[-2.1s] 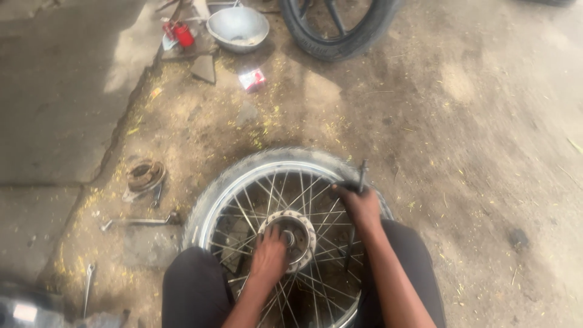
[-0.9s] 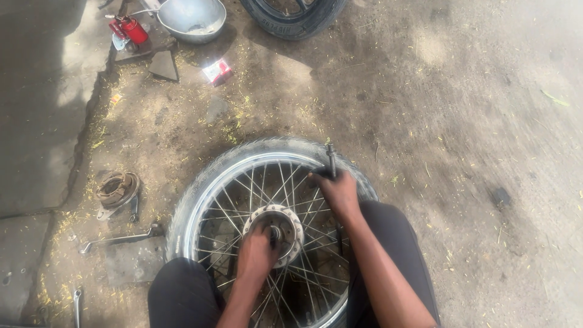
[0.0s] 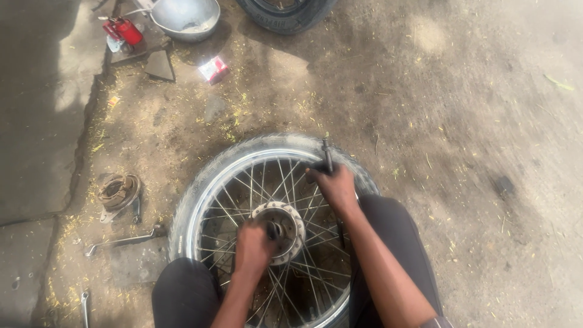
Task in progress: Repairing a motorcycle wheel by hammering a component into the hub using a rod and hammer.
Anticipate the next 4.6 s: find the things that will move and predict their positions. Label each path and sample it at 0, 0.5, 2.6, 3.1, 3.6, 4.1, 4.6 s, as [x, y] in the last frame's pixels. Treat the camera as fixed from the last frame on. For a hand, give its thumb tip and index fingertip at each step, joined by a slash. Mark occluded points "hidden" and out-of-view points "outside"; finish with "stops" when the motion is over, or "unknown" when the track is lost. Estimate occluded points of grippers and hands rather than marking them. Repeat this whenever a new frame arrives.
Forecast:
long steel axle bolt: [334, 194] [340, 192] [326, 215] [282, 244] [284, 258] [288, 271] [325, 259]
small round bearing: [272, 231] [263, 278] hidden [266, 267] [230, 272] [228, 269] [122, 290]
left hand: [279, 242]/[270, 223] [253, 280]/[261, 272] unknown
right hand: [311, 171]/[311, 171] [314, 174]/[316, 173] [310, 222]/[316, 228] [271, 247]/[273, 245] [267, 260]/[273, 260] [261, 264]/[267, 256] [304, 243]/[311, 242]

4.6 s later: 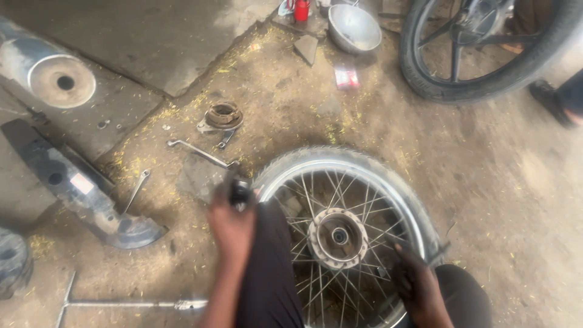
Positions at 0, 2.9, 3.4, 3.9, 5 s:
long steel axle bolt: [414, 278] [221, 220] stops
small round bearing: [240, 191] [263, 195] stops
metal-handled hammer: hidden hidden hidden [234, 232] [294, 224]
thin metal rod: hidden outside outside hidden [367, 217]
right hand: [401, 254]/[397, 259] outside outside outside [377, 220]/[376, 221]

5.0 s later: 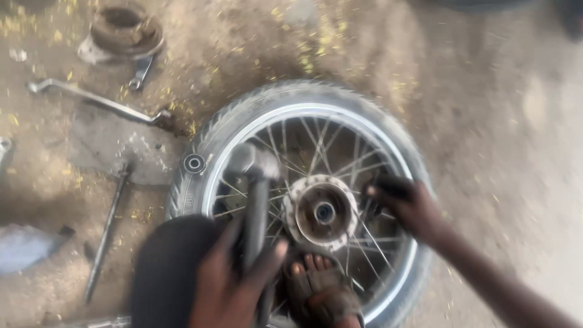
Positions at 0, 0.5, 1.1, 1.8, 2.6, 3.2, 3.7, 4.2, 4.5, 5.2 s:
metal-handled hammer: [255, 232] [211, 216] [216, 218] [252, 182] [258, 189] [260, 192] [269, 164] [269, 183] [273, 183] [274, 164]
thin metal rod: [372, 202] [317, 171] [317, 178] [321, 174] [321, 179] [319, 178] [325, 176] stops
left hand: [279, 251]/[257, 209] [232, 228]/[206, 198] [235, 235]/[211, 205] [262, 185]/[252, 174] [296, 158]/[281, 181] [299, 153]/[297, 160] [298, 132]/[293, 154] [289, 153]/[290, 159] [294, 157]/[295, 164] [326, 120]/[309, 145]
right hand: [375, 193]/[369, 189] [325, 173]/[325, 167] [319, 178]/[321, 172] [319, 175]/[321, 172] [319, 178]/[319, 178] [319, 181]/[318, 175] [324, 179]/[322, 174] [326, 175]/[328, 171] [328, 175]/[328, 173] [325, 181]/[323, 175]

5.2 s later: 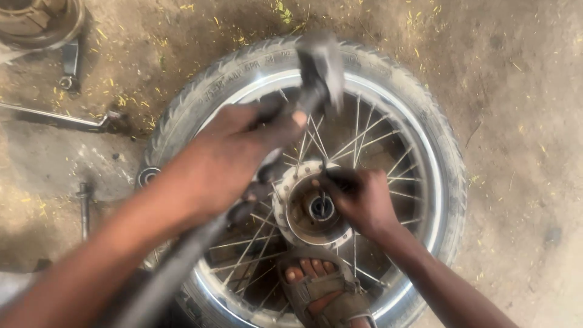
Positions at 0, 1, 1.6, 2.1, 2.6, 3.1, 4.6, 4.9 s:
metal-handled hammer: [241, 191] [252, 211] [242, 206] [239, 187] [231, 223] [240, 220] [255, 161] [240, 176]
left hand: [309, 126]/[291, 155] [281, 174]/[286, 184] [318, 147]/[293, 178] [291, 125]/[284, 148] [251, 180]/[259, 175] [264, 180]/[269, 192] [350, 98]/[322, 128] [328, 140]/[306, 155]
right hand: [322, 186]/[321, 176] [324, 180]/[329, 175] [322, 185]/[322, 177] [326, 182]/[326, 174] [329, 181]/[333, 177] [328, 181]/[332, 174] [319, 179]/[322, 172] [319, 180]/[321, 175]

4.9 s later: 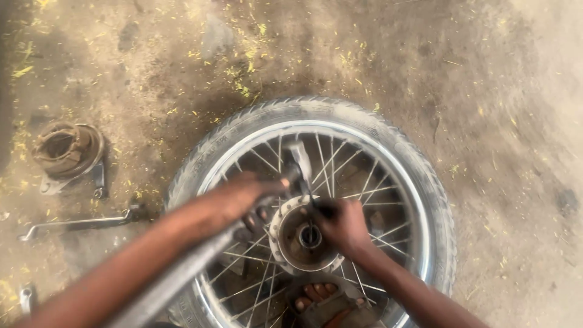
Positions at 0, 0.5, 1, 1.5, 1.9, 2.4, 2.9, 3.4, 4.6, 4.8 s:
metal-handled hammer: [223, 237] [204, 222] [222, 239] [213, 231] [210, 236] [226, 237] [231, 240] [233, 236] [87, 255] [117, 284]
left hand: [283, 187]/[278, 200] [274, 154]/[268, 180] [291, 175]/[283, 192] [259, 171]/[269, 193] [257, 178]/[268, 192] [272, 181]/[276, 193] [275, 186]/[278, 202] [287, 178]/[281, 198] [141, 216]/[124, 204] [148, 255]/[123, 234]
right hand: [306, 212]/[310, 206] [307, 214]/[308, 207] [306, 215]/[306, 209] [307, 211]/[308, 204] [305, 209]/[310, 204] [307, 208]/[311, 203] [307, 208]/[312, 202] [308, 211]/[311, 206] [437, 243]/[445, 249] [419, 282]/[458, 273]

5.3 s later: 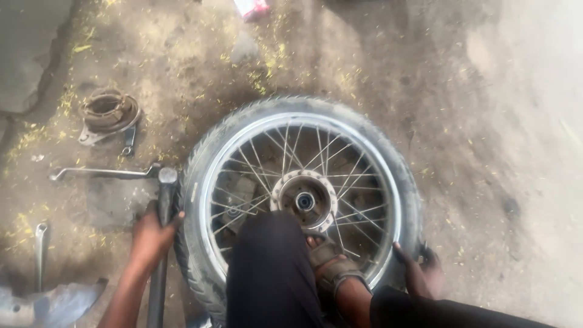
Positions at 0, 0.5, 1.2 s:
metal-handled hammer: [163, 241] [157, 231] [100, 300]
left hand: [183, 216]/[163, 205] [180, 210]/[161, 205] [125, 285]/[99, 290]
right hand: [396, 247]/[422, 249] [412, 241]/[423, 232] unknown

